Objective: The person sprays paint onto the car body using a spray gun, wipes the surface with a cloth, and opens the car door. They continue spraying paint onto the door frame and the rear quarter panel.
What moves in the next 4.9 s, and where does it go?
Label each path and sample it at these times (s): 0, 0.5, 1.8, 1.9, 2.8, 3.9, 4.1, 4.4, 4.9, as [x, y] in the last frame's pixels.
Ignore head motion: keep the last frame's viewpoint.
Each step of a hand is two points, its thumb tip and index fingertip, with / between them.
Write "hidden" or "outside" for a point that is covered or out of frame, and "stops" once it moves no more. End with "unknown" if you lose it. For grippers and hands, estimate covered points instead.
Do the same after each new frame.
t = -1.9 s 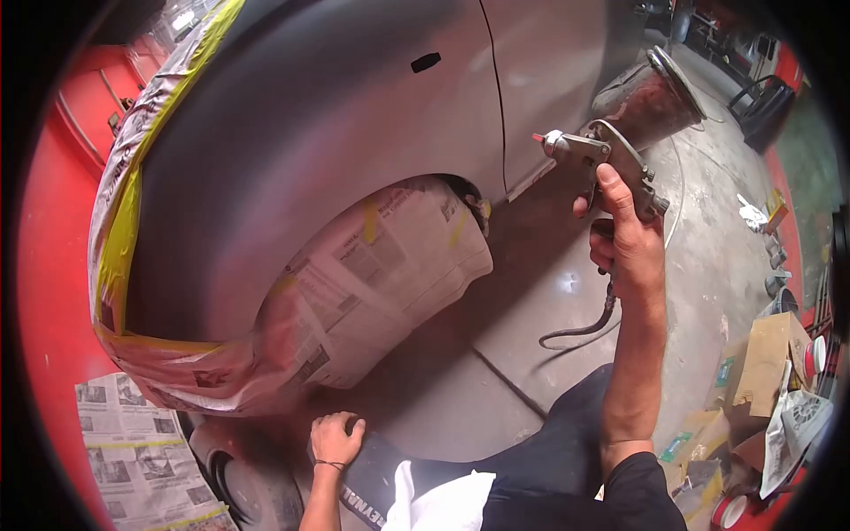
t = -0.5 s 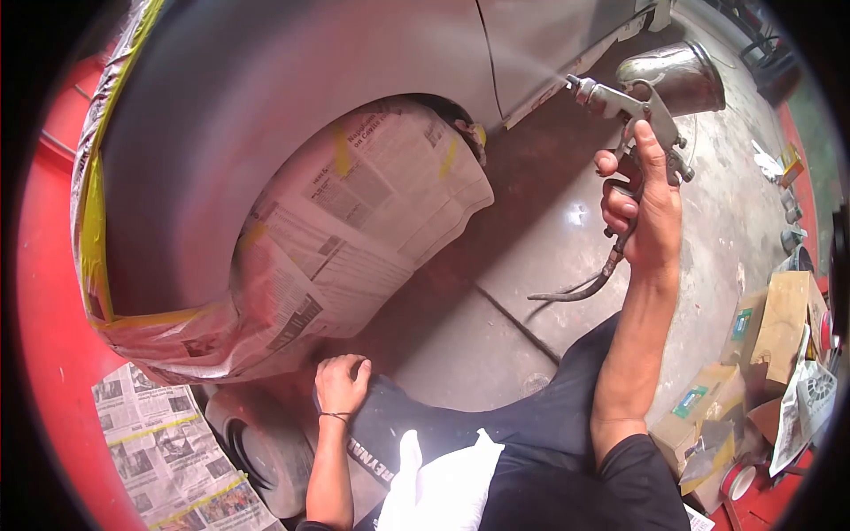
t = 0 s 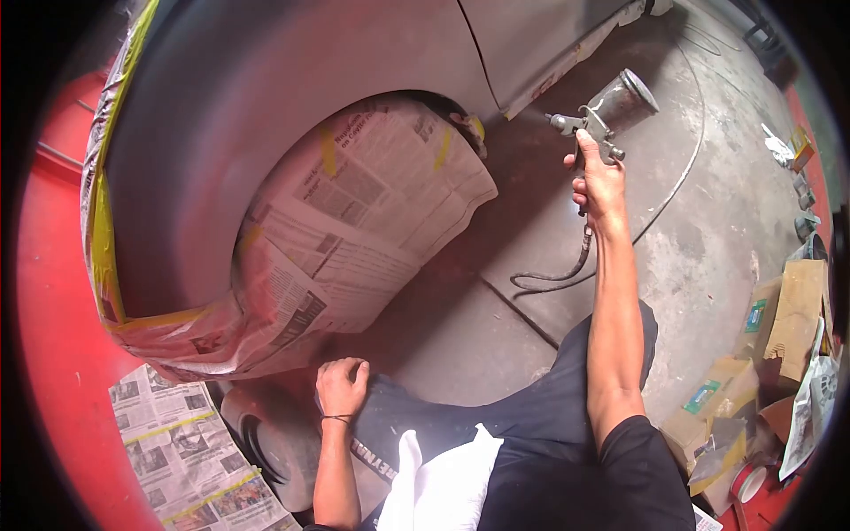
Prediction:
metal spray gun with paint cup: [598, 123] [591, 115] [454, 219] [454, 225] [280, 363] [407, 187] [477, 182] [524, 180] [537, 149]
white cloth: [445, 485] [445, 485] [445, 485] [445, 485] [445, 485] [366, 518] [349, 526] outside hidden
black air hose: [558, 280] [557, 277] [451, 390] [449, 396] [328, 452] [420, 414] [448, 418] [472, 414] [479, 400]
left hand: [365, 366]/[360, 364] [363, 368]/[359, 368] [357, 358]/[354, 359] [355, 358]/[353, 359] [442, 389]/[441, 387] outside outside/[363, 523] outside outside
right hand: [580, 131]/[579, 148] [575, 127]/[570, 144] [446, 272]/[452, 254] [443, 280]/[453, 264] [287, 399]/[298, 373] [384, 245]/[424, 216] [447, 245]/[475, 208] [500, 238]/[513, 214] [507, 208]/[526, 156]

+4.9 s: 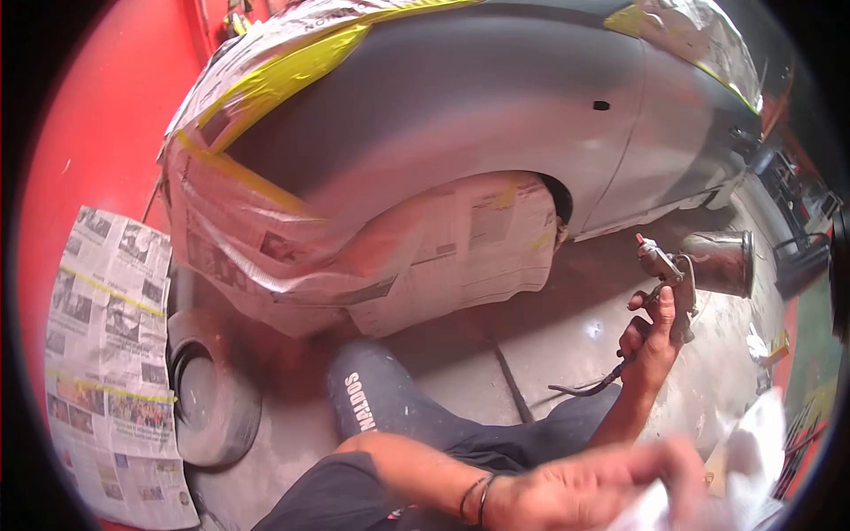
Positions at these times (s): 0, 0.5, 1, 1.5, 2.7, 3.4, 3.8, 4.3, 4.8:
metal spray gun with paint cup: [679, 272] [690, 258] [743, 188] [751, 173] [689, 236] [658, 268] [617, 319] [639, 324] [671, 314]
white cloth: [730, 485] [652, 497] [571, 496] [383, 503] [409, 506] stops
black air hose: [584, 390] [602, 378] [656, 343] [665, 316] [611, 363] [572, 385] [562, 401] [573, 407] [609, 393]
right hand: [669, 286]/[664, 273] [680, 269]/[672, 259] [728, 194]/[720, 196] [736, 167]/[727, 176] [676, 256]/[672, 241] [635, 294]/[622, 289] [611, 346]/[592, 337] [620, 353]/[609, 340] [661, 328]/[646, 317]

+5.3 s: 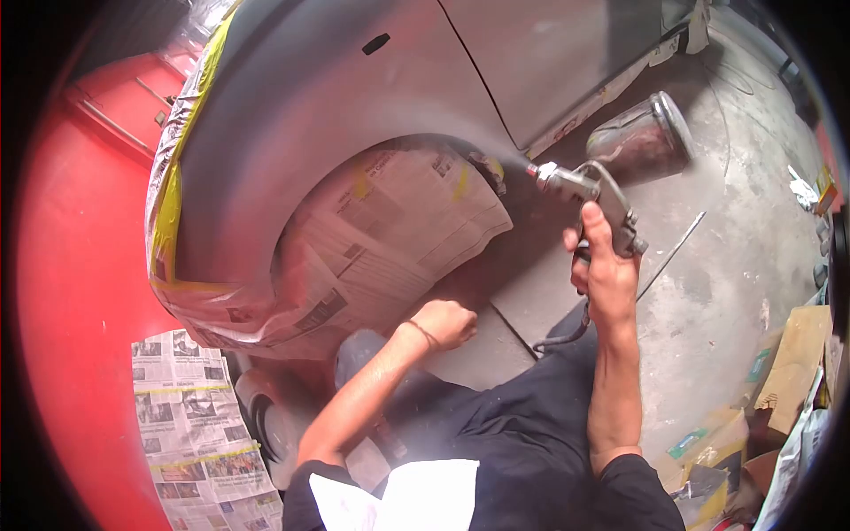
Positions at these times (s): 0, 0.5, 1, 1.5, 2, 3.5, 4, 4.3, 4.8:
metal spray gun with paint cup: [606, 179] [601, 151] [572, 154] [565, 148] [540, 181] [604, 119] outside outside outside
black air hose: [564, 340] [581, 287] [541, 274] [564, 290] [558, 311] [568, 284] [592, 219] [582, 195] [587, 167]
left hand: [471, 332]/[464, 328] [546, 333]/[542, 332] [547, 352]/[549, 351] [543, 356]/[543, 356] [541, 366]/[542, 365] [537, 374]/[543, 372] [543, 356]/[553, 355] stops
right hand: [591, 205]/[575, 204] [590, 162]/[586, 175] [562, 164]/[564, 178] [557, 170]/[552, 173] [525, 203]/[527, 185] [583, 154]/[584, 138] [601, 2]/[609, 21] outside outside

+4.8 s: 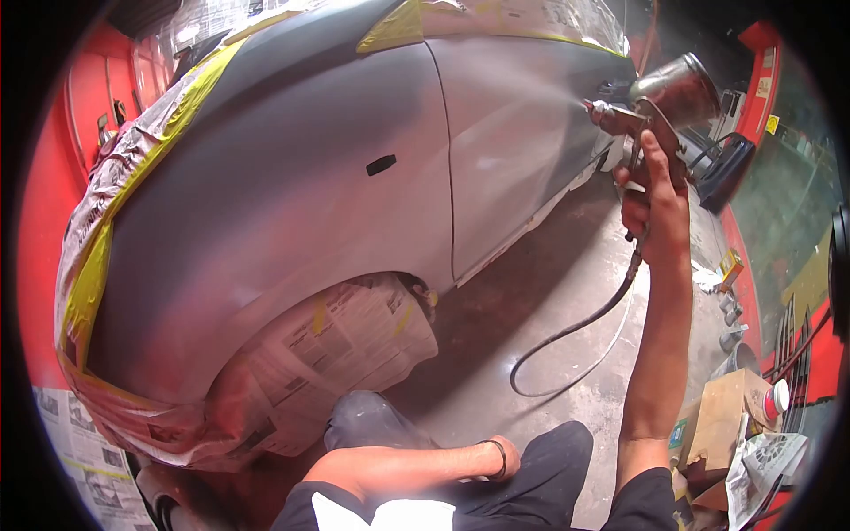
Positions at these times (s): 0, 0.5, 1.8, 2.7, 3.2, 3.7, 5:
metal spray gun with paint cup: [651, 119] [624, 33] [690, 267] [656, 278] [621, 313] [641, 307] [591, 277]
black air hose: [564, 333] [603, 299] [575, 385] [564, 408] [551, 424] [561, 407] [561, 355]
left hand: [492, 476]/[495, 473] [493, 476]/[496, 473] [490, 485]/[486, 484] [488, 486]/[483, 486] [490, 486]/[486, 486] [518, 488]/[511, 485] [527, 499]/[523, 489]
right hand: [655, 133]/[636, 132] [618, 33]/[611, 42] [679, 279]/[668, 295] [660, 294]/[639, 292] [620, 321]/[608, 337] [630, 320]/[619, 328] [580, 285]/[575, 290]

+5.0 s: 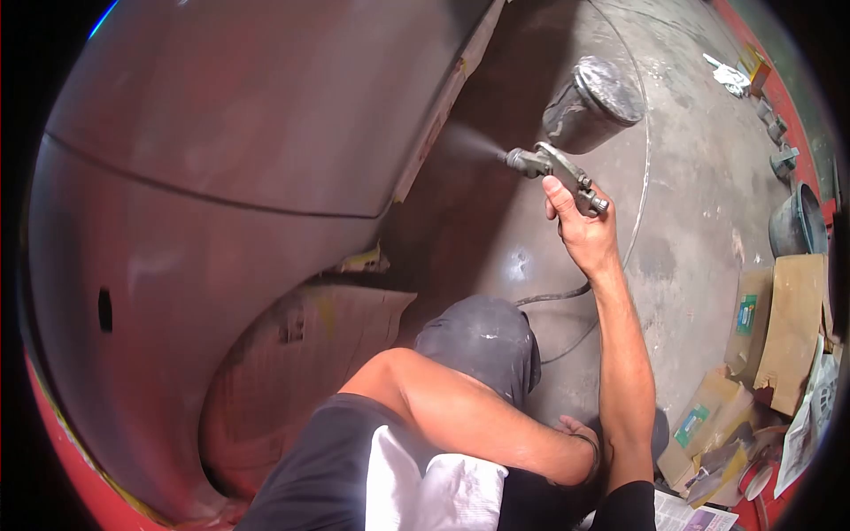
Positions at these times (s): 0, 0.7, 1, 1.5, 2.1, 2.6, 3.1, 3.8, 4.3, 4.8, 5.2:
metal spray gun with paint cup: [564, 153] [585, 49] [574, 54] [581, 39] [554, 57] outside outside hidden hidden hidden hidden
black air hose: [555, 296] [592, 232] [613, 214] [676, 170] [625, 226] [644, 191] [668, 182] [698, 160] [721, 158] [733, 167] [723, 160]
left hand: [551, 477]/[550, 455] [570, 370]/[564, 363] [584, 342]/[578, 340] [663, 189]/[673, 143] [606, 93]/[604, 50] [583, 227]/[577, 218] [564, 244]/[553, 238] [563, 235]/[550, 235] [563, 237]/[553, 237] [557, 231]/[547, 233] [549, 234]/[546, 235]
right hand: [546, 182]/[544, 185] [570, 64]/[568, 69] [569, 67]/[568, 80] [586, 71]/[583, 86] [580, 126]/[564, 123] [595, 9]/[599, 34] outside/[629, 9] outside unknown

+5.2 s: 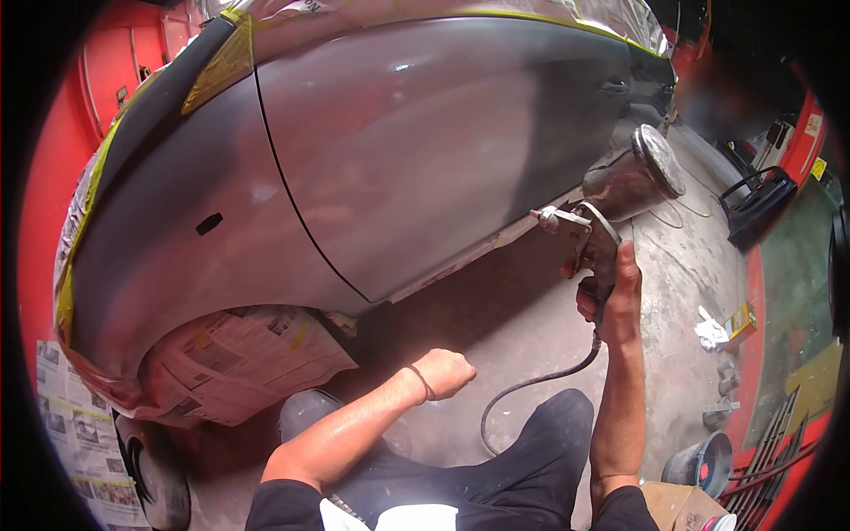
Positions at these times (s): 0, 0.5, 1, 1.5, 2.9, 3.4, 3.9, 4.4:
metal spray gun with paint cup: [600, 219] [603, 199] [637, 164] [613, 93] outside outside [647, 13] [658, 37]
black air hose: [531, 381] [540, 377] [546, 364] [543, 346] [670, 199] [679, 207] [677, 219] [639, 289]
left hand: [459, 379]/[457, 379] [453, 380]/[452, 381] [455, 381]/[457, 382] [453, 371]/[455, 373] [627, 113]/[658, 127] [640, 123]/[668, 136] [644, 145]/[667, 156] [594, 238]/[598, 237]
right hand: [632, 240]/[579, 240] [612, 214]/[582, 226] [647, 176]/[620, 187] [620, 104]/[598, 123] outside/[609, 5] outside/[627, 21] [640, 12]/[630, 37] [633, 40]/[625, 59]

